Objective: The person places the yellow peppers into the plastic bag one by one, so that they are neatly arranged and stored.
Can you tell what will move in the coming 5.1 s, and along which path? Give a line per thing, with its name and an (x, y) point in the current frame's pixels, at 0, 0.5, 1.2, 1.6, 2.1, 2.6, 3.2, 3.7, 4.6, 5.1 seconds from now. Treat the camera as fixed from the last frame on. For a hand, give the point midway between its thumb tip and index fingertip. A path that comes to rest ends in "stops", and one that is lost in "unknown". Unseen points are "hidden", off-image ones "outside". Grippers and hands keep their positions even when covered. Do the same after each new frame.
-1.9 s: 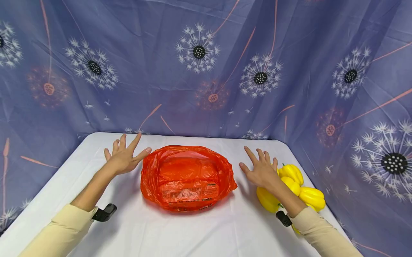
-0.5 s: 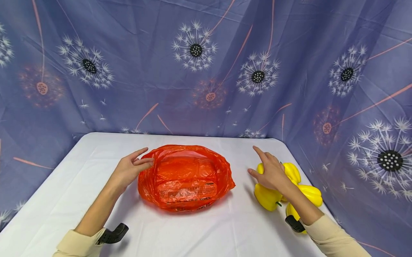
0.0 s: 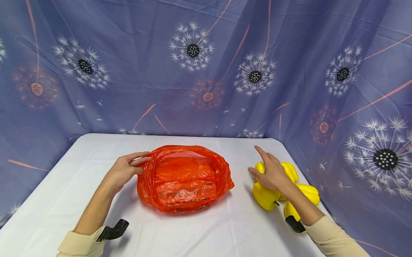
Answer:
yellow bell pepper: (295, 214) (295, 214) (295, 214) (295, 214) (295, 214) (297, 215) (297, 214) (300, 211) (277, 176) (260, 166)
right hand: (254, 159) (263, 160) (287, 176) (297, 187) (298, 198) (296, 204) (295, 204) (297, 201) (277, 169) (258, 158)

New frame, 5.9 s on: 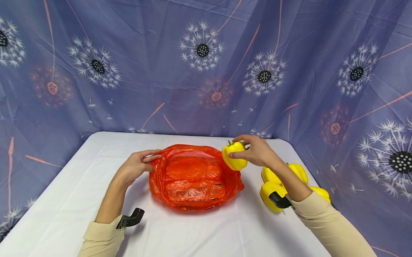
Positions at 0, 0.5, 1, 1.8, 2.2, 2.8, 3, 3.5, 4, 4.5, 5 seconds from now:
yellow bell pepper: (235, 156) (213, 154) (199, 161) (184, 172) (184, 174) (183, 173) (183, 173) (182, 171) (181, 166) stops
right hand: (232, 149) (211, 146) (195, 156) (179, 168) (178, 169) (182, 172) (184, 172) (182, 169) (180, 164) stops

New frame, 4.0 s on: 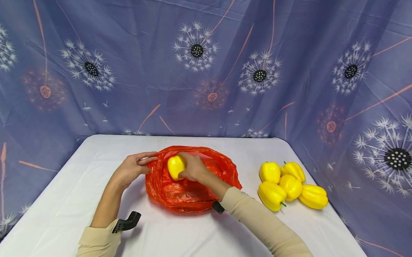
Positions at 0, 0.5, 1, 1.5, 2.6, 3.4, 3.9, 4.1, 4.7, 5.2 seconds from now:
yellow bell pepper: (272, 196) (272, 196) (272, 196) (272, 196) (272, 196) (272, 196) (272, 196) (271, 197) (262, 194) (256, 193)
right hand: (177, 166) (177, 165) (177, 165) (183, 166) (233, 162) (263, 180) (269, 189) (269, 191) (264, 192) (258, 193)

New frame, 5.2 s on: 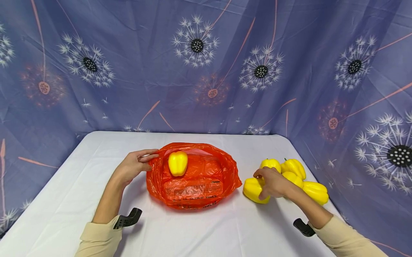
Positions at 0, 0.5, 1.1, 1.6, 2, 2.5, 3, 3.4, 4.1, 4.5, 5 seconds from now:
yellow bell pepper: (256, 191) (255, 190) (255, 189) (256, 190) (257, 190) (258, 182) (258, 163) (247, 153) (219, 158) (204, 163) (198, 165)
right hand: (258, 190) (260, 190) (254, 191) (250, 192) (257, 192) (259, 185) (258, 163) (248, 154) (218, 158) (203, 164) (197, 165)

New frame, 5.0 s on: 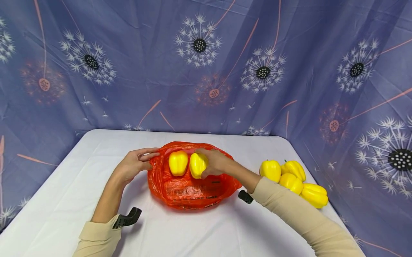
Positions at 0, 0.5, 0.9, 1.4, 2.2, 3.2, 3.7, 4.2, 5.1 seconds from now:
right hand: (197, 165) (196, 164) (195, 163) (194, 163) (191, 165) (195, 164) (211, 162) (233, 157) (271, 161)

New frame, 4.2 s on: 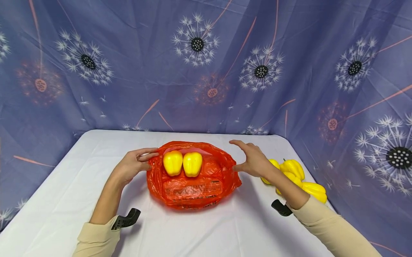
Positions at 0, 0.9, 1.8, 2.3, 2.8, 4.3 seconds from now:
yellow bell pepper: (313, 193) (313, 193) (313, 193) (313, 193) (312, 194) (316, 178)
right hand: (232, 156) (270, 160) (305, 179) (309, 186) (309, 191) (311, 176)

